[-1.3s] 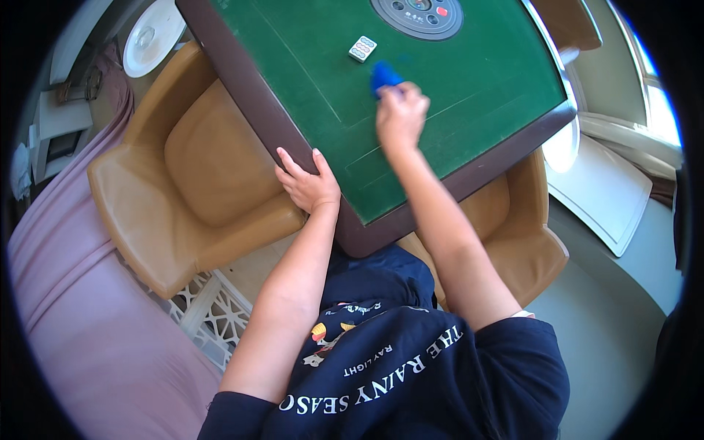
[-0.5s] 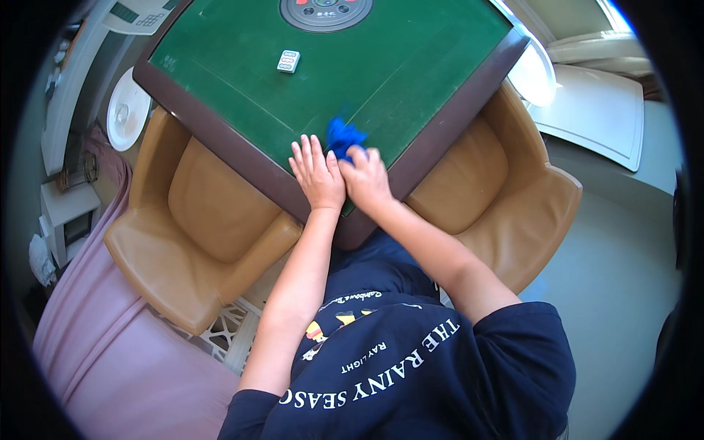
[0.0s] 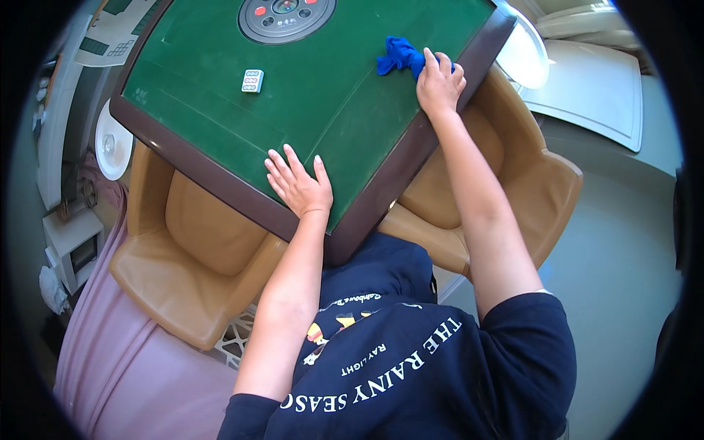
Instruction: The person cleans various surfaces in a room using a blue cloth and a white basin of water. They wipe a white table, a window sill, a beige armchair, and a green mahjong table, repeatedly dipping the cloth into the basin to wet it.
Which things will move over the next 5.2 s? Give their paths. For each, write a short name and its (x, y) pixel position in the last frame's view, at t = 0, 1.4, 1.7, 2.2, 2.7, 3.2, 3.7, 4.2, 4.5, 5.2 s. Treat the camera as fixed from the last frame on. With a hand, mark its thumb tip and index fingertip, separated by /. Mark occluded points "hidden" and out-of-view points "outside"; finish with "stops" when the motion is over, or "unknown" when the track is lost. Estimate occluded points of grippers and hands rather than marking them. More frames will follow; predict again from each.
blue cloth: (403, 57) (336, 14) (395, 7) (433, 25) (376, 88) (314, 169) (300, 199) (272, 294) (260, 333) (234, 341)
left hand: (317, 159)/(285, 146) (307, 129)/(268, 112) (309, 128)/(269, 111) (305, 127)/(266, 110) (305, 123)/(268, 109) (297, 157)/(279, 140) (270, 226)/(275, 213) (255, 298)/(257, 288) (246, 346)/(250, 337) (231, 353)/(229, 348)
right hand: (419, 71)/(421, 56) (356, 28)/(346, 21) (394, 23)/(392, 17) (438, 39)/(438, 30) (381, 115)/(374, 103) (324, 199)/(314, 191) (296, 195)/(291, 187) (275, 298)/(269, 277) (266, 325)/(262, 315) (223, 328)/(224, 321)

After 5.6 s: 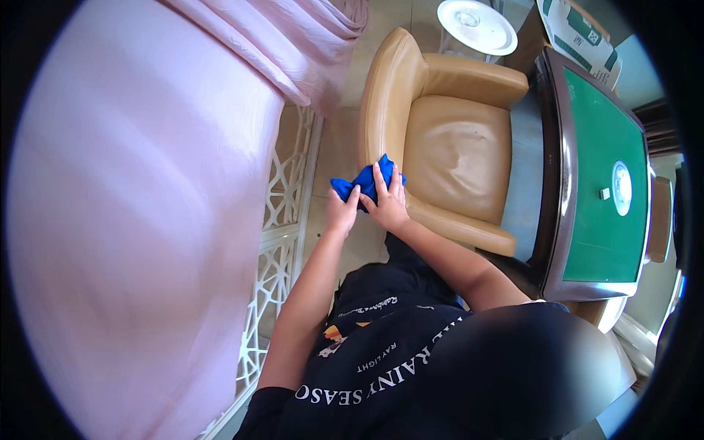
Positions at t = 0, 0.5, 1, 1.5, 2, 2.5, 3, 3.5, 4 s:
blue cloth: (368, 181) (372, 120) (393, 81) (406, 55) (399, 60) (410, 30) (438, 13) (460, 12) (456, 44)
left hand: (354, 186)/(344, 185) (353, 133)/(349, 132) (376, 90)/(371, 90) (386, 64)/(384, 62) (381, 55)/(381, 55) (408, 21)/(412, 24) (434, 5)/(436, 3) (469, 10)/(466, 18) (446, 36)/(451, 33)
right hand: (361, 197)/(377, 165) (356, 130)/(370, 102) (376, 85)/(393, 60) (390, 51)/(405, 35) (387, 53)/(394, 56) (424, 33)/(426, 37) (448, 9)/(447, 14) (465, 15)/(467, 22) (459, 42)/(461, 51)

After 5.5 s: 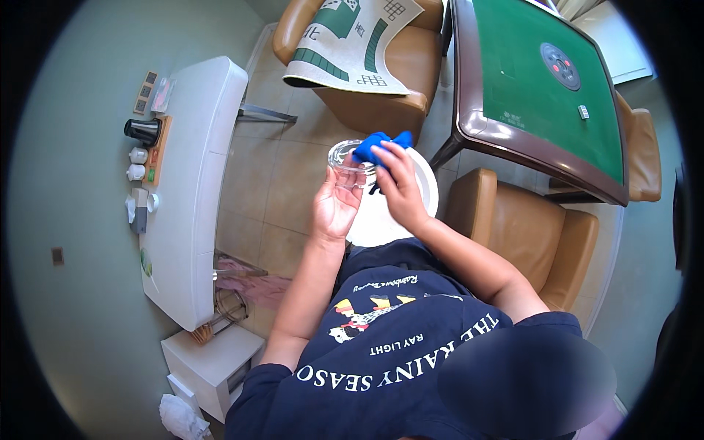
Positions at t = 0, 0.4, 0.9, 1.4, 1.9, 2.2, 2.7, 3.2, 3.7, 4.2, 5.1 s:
blue cloth: (382, 148) (365, 161) (372, 166) (398, 180) (392, 194) (378, 215) (383, 204) (359, 177) (417, 202) (339, 201) (394, 240)
clear glass ashtray: (350, 161) (353, 179) (350, 158) (385, 173) (374, 210) (368, 219) (358, 214) (353, 222) (346, 217) (313, 214) (368, 191)
left hand: (323, 169)/(341, 160) (350, 172)/(365, 159) (340, 169)/(344, 165) (390, 197)/(380, 173) (373, 201)/(385, 208) (359, 216)/(375, 223) (356, 209)/(356, 214) (345, 220)/(350, 225) (332, 217)/(341, 220) (293, 220)/(305, 218) (364, 189)/(363, 191)
right hand: (378, 171)/(375, 148) (353, 202)/(343, 178) (365, 188)/(371, 163) (399, 169)/(397, 162) (389, 215)/(384, 198) (379, 235)/(368, 225) (387, 206)/(388, 202) (361, 199)/(349, 188) (413, 221)/(409, 204) (339, 222)/(328, 215) (390, 258)/(382, 245)

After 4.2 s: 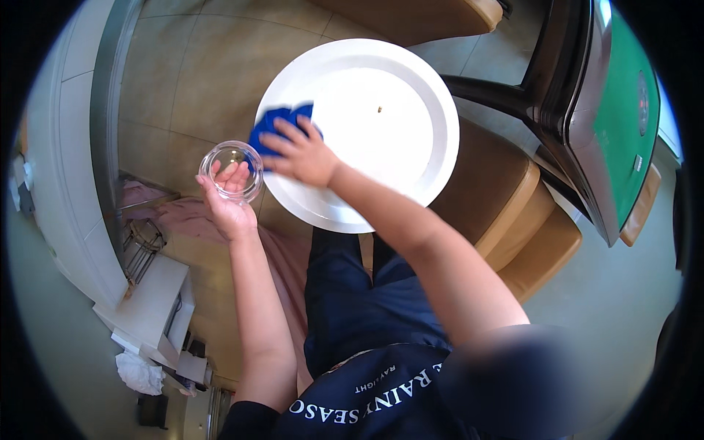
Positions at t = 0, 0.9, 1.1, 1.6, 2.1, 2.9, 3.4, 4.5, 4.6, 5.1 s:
blue cloth: (280, 132) (363, 204) (321, 178) (396, 179) (383, 87) (343, 193) (588, 142) (588, 11) (590, 38) (593, 22)
clear glass ashtray: (232, 172) (342, 134) (345, 131) (349, 128) (341, 127) stops
left hand: (197, 179)/(218, 162) (330, 120)/(325, 117) (331, 115)/(325, 110) (329, 113)/(330, 102) (323, 126)/(317, 107) (313, 180)/(306, 155) (524, 155)/(520, 136) (542, 46)/(511, 47) stops
right hand: (277, 169)/(258, 160) (353, 229)/(344, 211) (306, 210)/(299, 190) (390, 208)/(382, 188) (373, 114)/(365, 92) (340, 191)/(336, 178) (559, 140)/(583, 127) (570, 7)/outside (576, 46)/(591, 33) (588, 16)/(596, 11)

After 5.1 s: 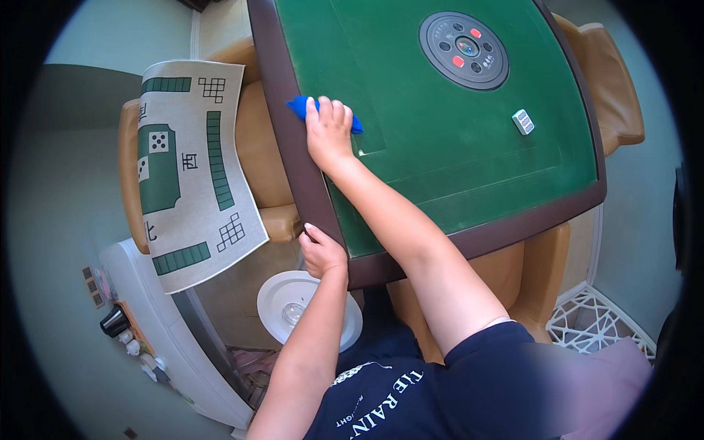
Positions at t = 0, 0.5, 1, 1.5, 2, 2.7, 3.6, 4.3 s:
blue cloth: (324, 114) (364, 183) (371, 104) (441, 68) (318, 198) (314, 195) (389, 199) (285, 372)
left hand: (309, 225)/(310, 233) (311, 224)/(311, 234) (320, 218)/(311, 232) (321, 215)/(314, 231) (315, 221)/(317, 229) (303, 224)/(303, 222) (346, 248)/(321, 238) (281, 370)/(279, 362)
right hand: (316, 120)/(313, 99) (377, 195)/(362, 175) (378, 120)/(368, 100) (442, 74)/(447, 65) (317, 214)/(298, 204) (309, 225)/(296, 215) (394, 214)/(386, 195) (275, 377)/(280, 366)

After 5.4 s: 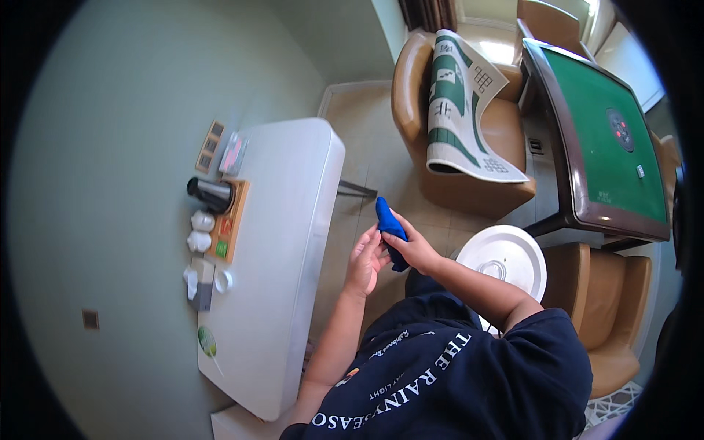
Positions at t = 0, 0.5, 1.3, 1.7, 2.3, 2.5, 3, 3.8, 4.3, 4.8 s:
blue cloth: (391, 231) (397, 129) (398, 109) (418, 120) (397, 130) (395, 130) (405, 128) (401, 129) (388, 132) (388, 132)
white and green mahjong mat: (464, 108) (464, 108) (464, 108) (464, 108) (452, 110) (453, 107) (460, 94) (593, 43) hidden (625, 162)
left hand: (375, 232)/(382, 223) (378, 167)/(383, 167) (386, 131)/(383, 126) (402, 109)/(397, 106) (401, 120)/(386, 102) (398, 117)/(385, 100) (408, 116)/(393, 100) (403, 118)/(389, 100) (391, 119)/(378, 104) (387, 118)/(374, 106)
right hand: (383, 237)/(387, 213) (392, 142)/(403, 114) (396, 120)/(395, 106) (392, 126)/(398, 111) (483, 170)/(510, 181) (480, 169)/(506, 184) (444, 132)/(457, 116) unknown

